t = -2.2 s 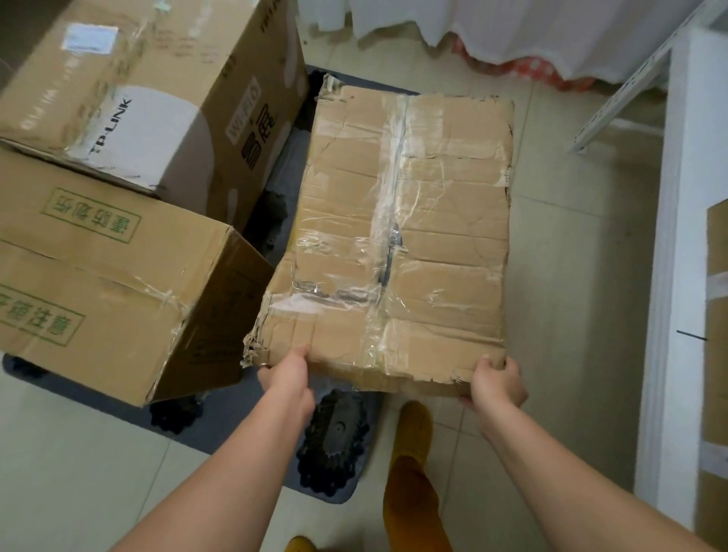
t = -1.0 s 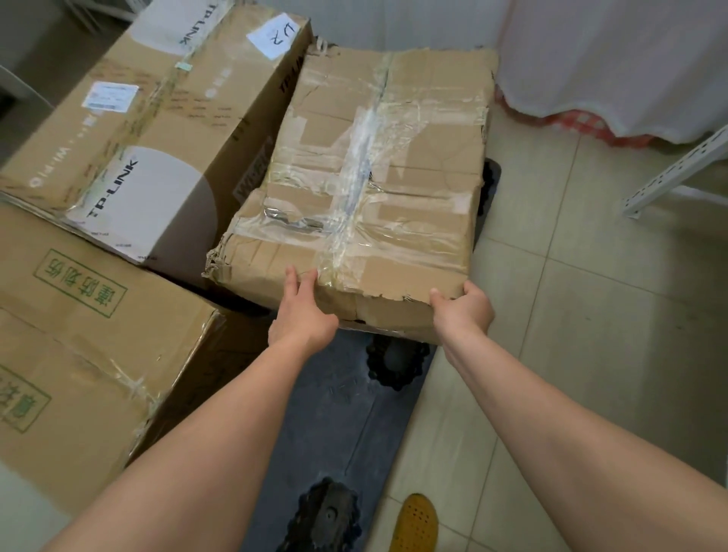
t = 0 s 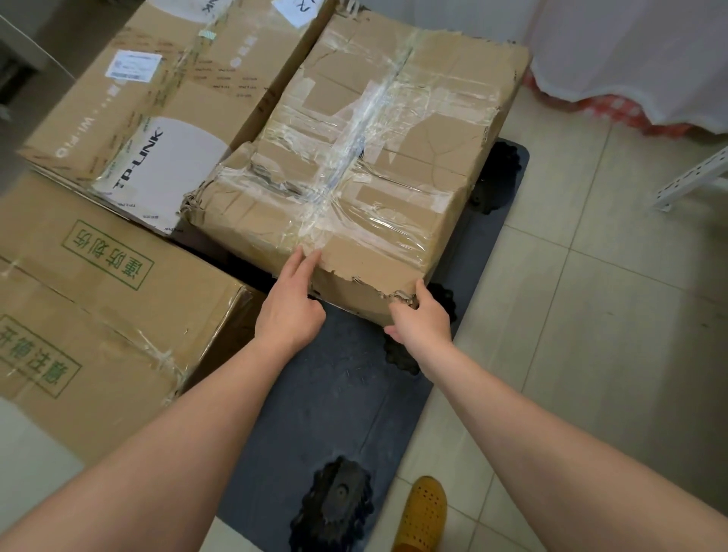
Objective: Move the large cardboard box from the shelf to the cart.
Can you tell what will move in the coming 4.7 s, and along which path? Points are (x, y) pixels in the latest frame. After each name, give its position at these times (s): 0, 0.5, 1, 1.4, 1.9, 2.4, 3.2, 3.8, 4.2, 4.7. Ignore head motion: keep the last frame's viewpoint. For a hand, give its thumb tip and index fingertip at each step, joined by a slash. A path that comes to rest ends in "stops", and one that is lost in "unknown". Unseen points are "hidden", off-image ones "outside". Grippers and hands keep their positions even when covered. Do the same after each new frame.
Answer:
left hand: (306, 301)/(314, 243) (336, 307)/(337, 267) (330, 380)/(336, 342) outside/(288, 505) outside unknown
right hand: (395, 305)/(420, 275) (415, 331)/(434, 303) (451, 412)/(460, 387) outside outside unknown

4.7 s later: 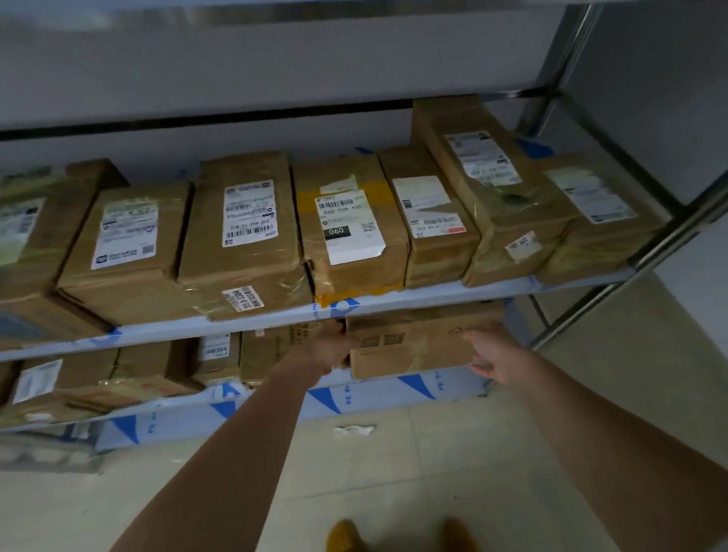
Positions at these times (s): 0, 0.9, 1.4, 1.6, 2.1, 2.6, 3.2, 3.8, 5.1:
large cardboard box with black print: (419, 339) (408, 360) (417, 381) (422, 387) (456, 457) (385, 543) outside outside outside
left hand: (358, 339)/(352, 331) (371, 352)/(351, 362) (372, 376)/(368, 399) (389, 375)/(374, 396) (409, 457)/(393, 468) outside outside unknown
right hand: (459, 332)/(468, 329) (511, 313)/(501, 333) (520, 325)/(515, 347) (529, 327)/(523, 344) (589, 422)/(576, 442) outside outside outside outside

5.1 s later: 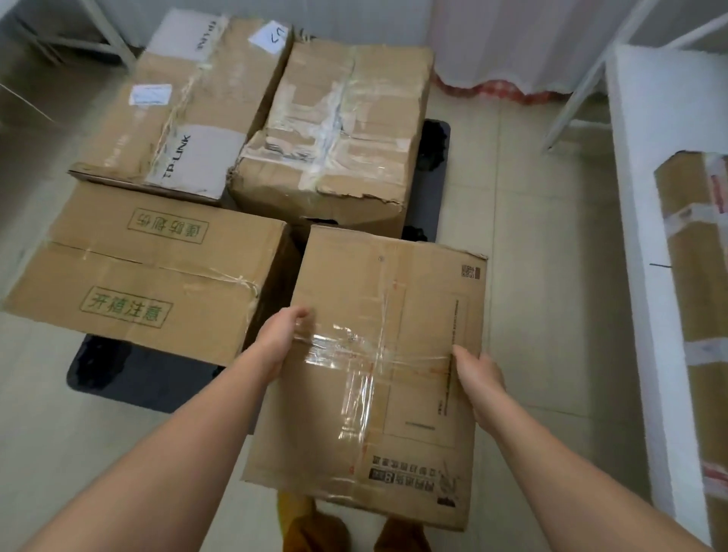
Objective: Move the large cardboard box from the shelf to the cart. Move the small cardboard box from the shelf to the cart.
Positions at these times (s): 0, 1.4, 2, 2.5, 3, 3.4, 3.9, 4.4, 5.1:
large cardboard box with black print: (373, 370) (344, 319) stops
left hand: (307, 309)/(308, 318) (309, 344)/(302, 321) (313, 354)/(304, 345) (264, 356)/(269, 355) unknown
right hand: (459, 347)/(474, 359) (394, 361)/(407, 350) (409, 366)/(419, 355) (434, 373)/(418, 366) unknown

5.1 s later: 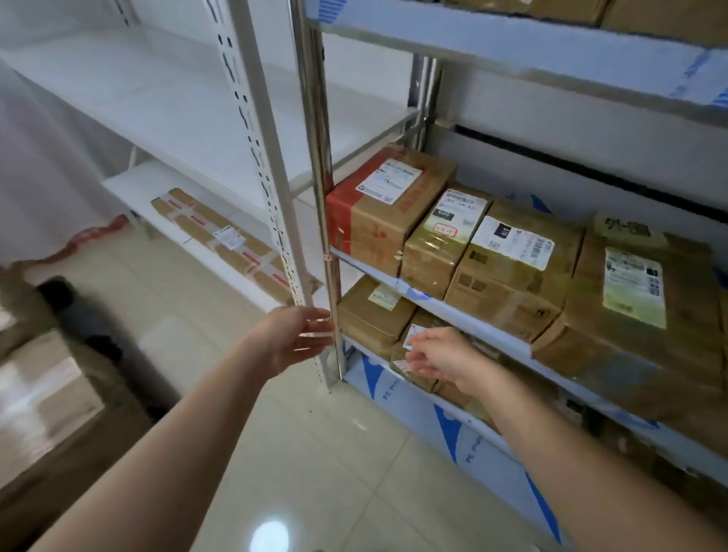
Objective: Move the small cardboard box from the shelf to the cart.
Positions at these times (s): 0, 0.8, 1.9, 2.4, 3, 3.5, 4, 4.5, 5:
small cardboard box with orange tape: (375, 310) (375, 310) (356, 340) (285, 401) (46, 451) outside outside outside outside
left hand: (321, 316)/(329, 319) (313, 347)/(317, 347) (321, 340)/(315, 340) (235, 401)/(238, 401) outside outside outside outside outside
right hand: (417, 346)/(406, 345) (367, 335)/(379, 306) (371, 346)/(394, 343) (302, 404)/(316, 415) (63, 458)/(107, 441) outside/(7, 419) outside outside (17, 288)/(27, 285)

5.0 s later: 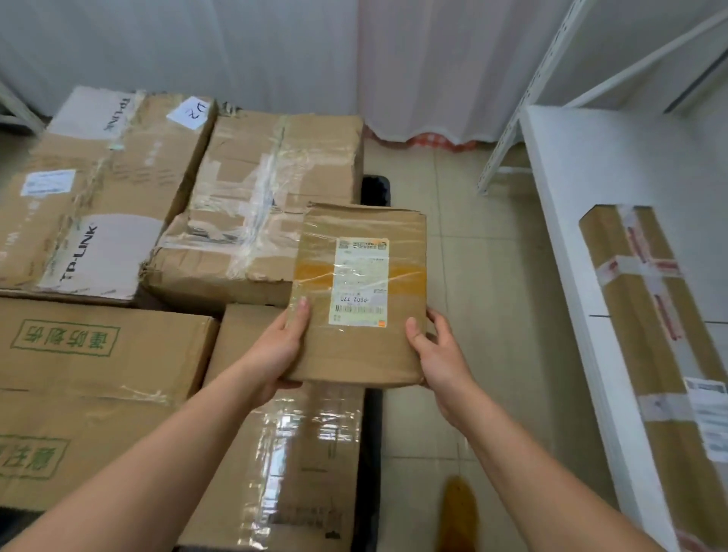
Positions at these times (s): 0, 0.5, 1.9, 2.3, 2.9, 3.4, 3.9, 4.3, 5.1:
small cardboard box with orange tape: (359, 294) (451, 182) (255, 62) (261, 61) (266, 47) (264, 52) (263, 63) (254, 67) (233, 66)
left hand: (305, 294)/(316, 308) (394, 215)/(399, 231) (249, 105)/(250, 125) (253, 103)/(253, 118) (272, 90)/(265, 108) (276, 96)/(262, 114) (252, 107)/(241, 127) (245, 102)/(247, 127) (223, 111)/(205, 125)
right hand: (410, 316)/(416, 302) (502, 218)/(507, 218) (300, 84)/(306, 89) (282, 67)/(290, 83) (300, 52)/(297, 50) (317, 64)/(297, 58) (286, 44)/(292, 48) (266, 53)/(263, 42) (278, 64)/(268, 56)

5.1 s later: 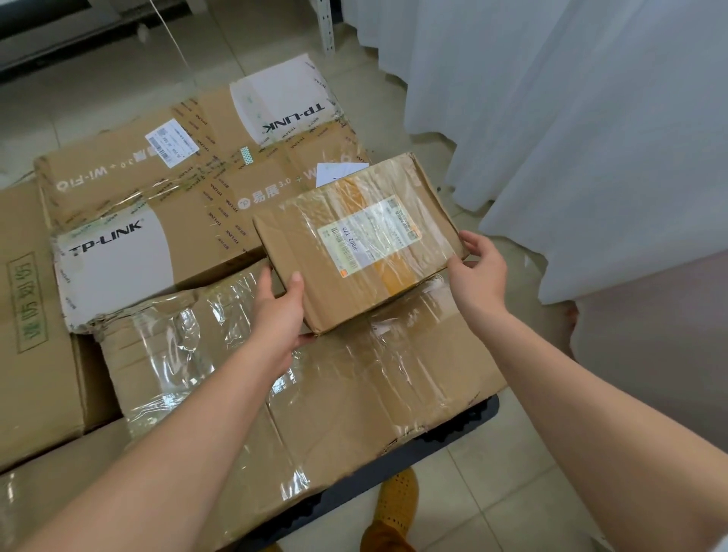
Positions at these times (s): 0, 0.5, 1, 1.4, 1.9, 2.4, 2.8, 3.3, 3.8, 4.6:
left hand: (295, 273)/(274, 258) (276, 305)/(253, 301) (122, 360)/(159, 345) unknown
right hand: (457, 257)/(464, 229) (449, 291)/(475, 257) (475, 435)/(484, 375) unknown

